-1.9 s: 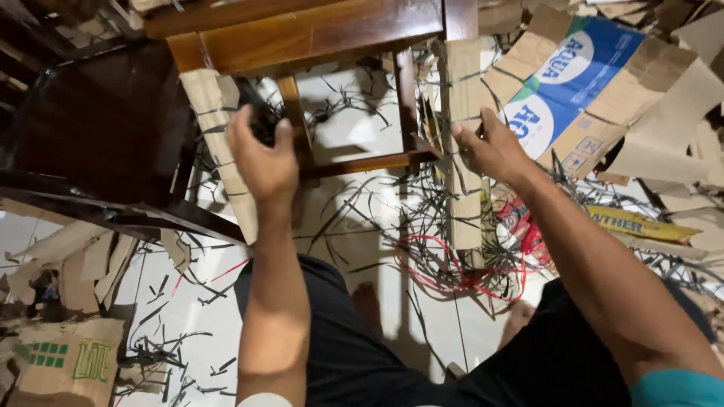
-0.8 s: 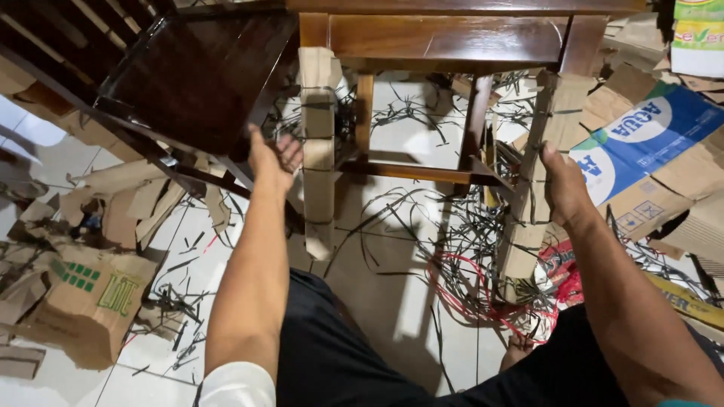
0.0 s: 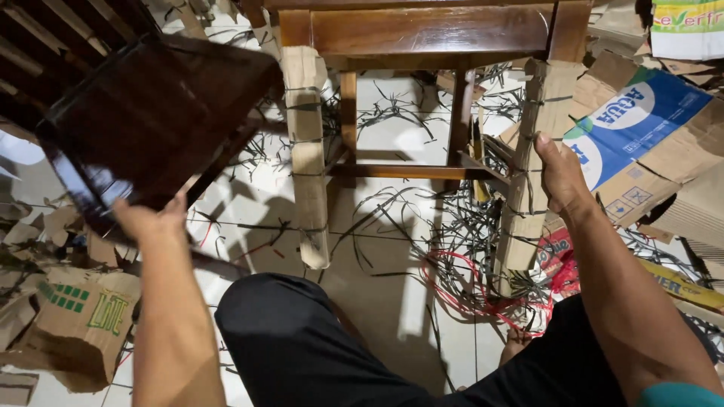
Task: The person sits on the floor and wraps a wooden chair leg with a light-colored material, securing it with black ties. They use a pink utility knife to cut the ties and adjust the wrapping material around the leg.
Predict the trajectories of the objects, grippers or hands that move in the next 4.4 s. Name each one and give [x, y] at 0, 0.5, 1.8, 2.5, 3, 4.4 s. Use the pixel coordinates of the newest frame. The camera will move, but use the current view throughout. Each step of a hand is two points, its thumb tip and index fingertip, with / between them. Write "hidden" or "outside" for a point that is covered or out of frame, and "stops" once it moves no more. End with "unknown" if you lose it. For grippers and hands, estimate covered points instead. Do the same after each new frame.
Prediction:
light brown wooden chair with wrapped legs: [419, 88] [418, 90] [419, 90] [410, 86] [416, 84] [387, 92]
dark glossy wooden chair: [153, 124] [112, 180] [96, 187] [106, 181] stops
left hand: [116, 199]/[145, 199] outside/[21, 271] [158, 228]/[171, 235] [321, 184]/[267, 179] [315, 188]/[303, 195] [292, 191]/[289, 196]
right hand: [545, 133]/[539, 144] [546, 135]/[542, 144] [549, 140]/[543, 140] [542, 145]/[533, 144] [535, 125]/[526, 124] [390, 203]/[393, 182]

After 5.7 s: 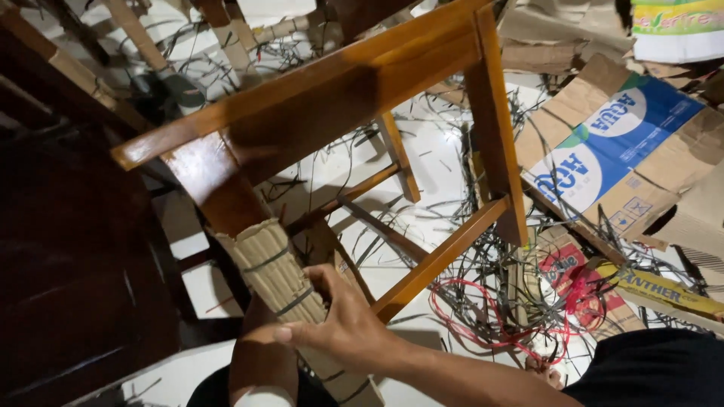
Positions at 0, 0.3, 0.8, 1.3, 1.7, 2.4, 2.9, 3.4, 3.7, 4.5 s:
light brown wooden chair with wrapped legs: [351, 158] [347, 154] [335, 133] [329, 144] [344, 149] [339, 145] [337, 142] [339, 147] [332, 149] [303, 154]
dark glossy wooden chair: [68, 254] [68, 254] [68, 254] [68, 254] [68, 254] outside outside [79, 247] stops
left hand: [252, 218]/[255, 223] [227, 227]/[234, 230] [196, 236]/[212, 232] [354, 311]/[250, 314] [335, 317]/[260, 296] [165, 301]/[164, 284] [118, 365]/[93, 359] [364, 362]/[267, 349] [322, 330]/[254, 327] [295, 332]/[228, 336]
right hand: [276, 331]/[300, 273] [281, 335]/[298, 276] [346, 357]/[347, 299] [434, 274]/[440, 238] [512, 216]/[506, 219] [505, 211]/[498, 214] [504, 214]/[498, 211] [508, 215]/[500, 219] [504, 218]/[497, 216] [495, 254]/[491, 234]

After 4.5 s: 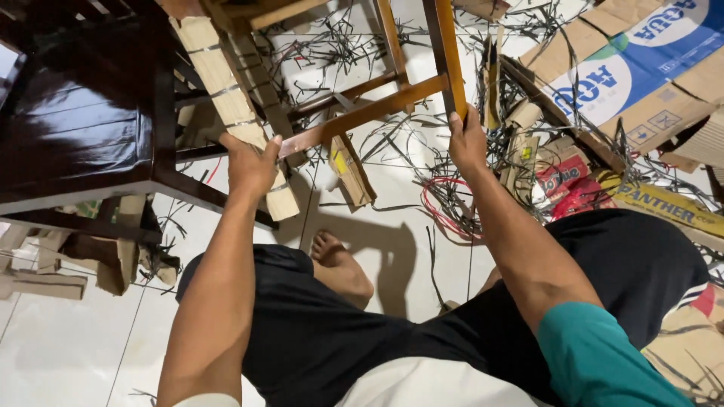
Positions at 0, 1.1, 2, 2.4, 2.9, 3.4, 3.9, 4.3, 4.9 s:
light brown wooden chair with wrapped legs: [317, 40] [317, 8] outside [336, 2] [289, 50] stops
creased plain cardboard strip: [493, 85] [493, 85] [498, 68] [519, 52] [547, 20] [505, 33] [526, 31] [600, 32] [641, 75]
cardboard strip with yellow and blue print: hidden [515, 79] [498, 51] [514, 38] hidden hidden hidden hidden [525, 123]
left hand: [277, 140]/[233, 136] [420, 118]/[405, 108] [456, 103]/[438, 77] [459, 95]/[441, 77] [524, 108]/[510, 40] [481, 46]/[469, 61] [496, 64]/[492, 67] [545, 90]/[562, 73] [552, 122]/[530, 117]
right hand: [456, 113]/[462, 103] [469, 194]/[465, 194] [485, 128]/[485, 124] [521, 75]/[514, 91] outside/[565, 30] [497, 87]/[488, 89] [498, 90]/[517, 80] [577, 104]/[568, 108] [609, 119]/[623, 128]

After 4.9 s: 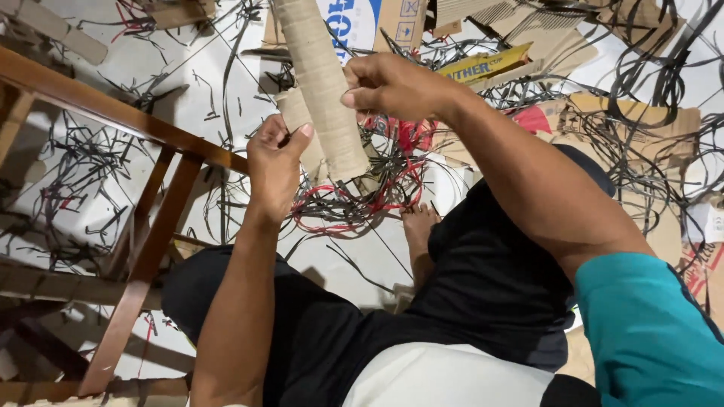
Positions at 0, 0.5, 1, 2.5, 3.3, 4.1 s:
cardboard strip with yellow and blue print: [300, 130] [309, 126] [292, 146] stops
wide plain cardboard sheet: hidden hidden hidden [167, 63] [118, 108] [141, 118]
left hand: [310, 130]/[287, 143] [293, 140]/[279, 117] [273, 149]/[256, 134] [188, 148]/[182, 133] [113, 133]/[117, 133] [100, 126]/[108, 133]
right hand: [346, 98]/[362, 99] [453, 53]/[452, 59] [470, 131]/[472, 129] [263, 79]/[262, 84] [209, 111]/[199, 106] [216, 175]/[204, 112]

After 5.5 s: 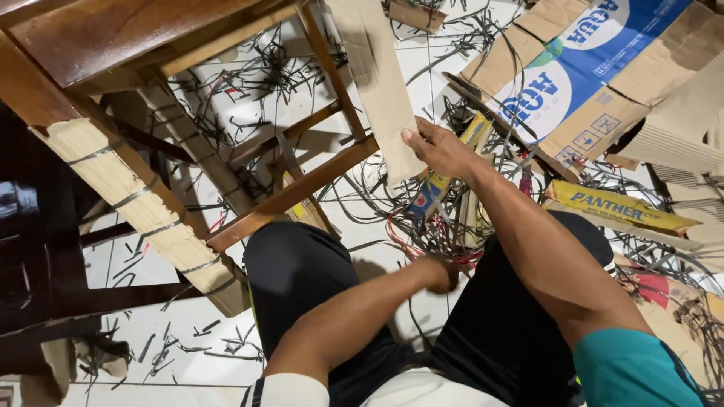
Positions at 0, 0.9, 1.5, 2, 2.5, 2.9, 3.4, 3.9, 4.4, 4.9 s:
wide plain cardboard sheet: [379, 79] [379, 84] [384, 80] [387, 72] [377, 63] [374, 55] [377, 53] [373, 51] [406, 33] [373, 55]
left hand: [456, 288]/[446, 282] [367, 114]/[360, 115] [380, 111]/[373, 117] [392, 107]/[387, 112] [380, 101]/[345, 66] [415, 72]/[369, 64] [405, 80]/[382, 63] [401, 69]/[344, 54] [375, 40]/outside [410, 65]/[442, 36]
right hand: [404, 132]/[402, 119] [403, 143]/[408, 116] [396, 142]/[418, 103] [401, 135]/[424, 85] [387, 134]/[410, 78] [388, 138]/[404, 83] [399, 146]/[402, 131] [397, 157]/[403, 120] [475, 104]/[496, 30] [469, 88]/[464, 99]

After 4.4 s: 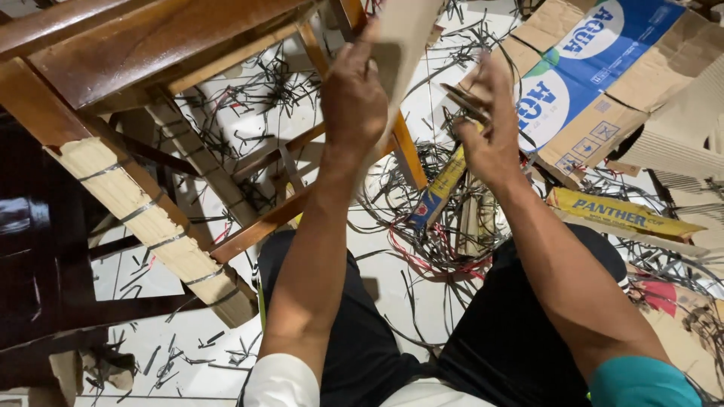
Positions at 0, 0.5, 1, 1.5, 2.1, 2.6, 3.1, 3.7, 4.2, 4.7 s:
wide plain cardboard sheet: [398, 57] [366, 78] [384, 86] [382, 87] [381, 91] [374, 82] [368, 75] [368, 81] [364, 74] [363, 72]
left hand: [369, 63]/[367, 16] [402, 87]/[430, 61] [380, 103]/[345, 83] [373, 107]/[352, 85] [375, 116]/[367, 109] [358, 89]/[362, 93] [430, 92]/[420, 82] [391, 141]/[389, 140] [383, 139]/[397, 130] [393, 128]/[388, 129]
right hand: [466, 122]/[482, 53] [461, 107]/[456, 117] [436, 122]/[427, 124] [389, 164]/[415, 122] [402, 176]/[406, 154] [396, 161]/[404, 120] [397, 151]/[393, 146] [399, 164]/[399, 138] [398, 163]/[398, 142] [401, 167]/[393, 153]

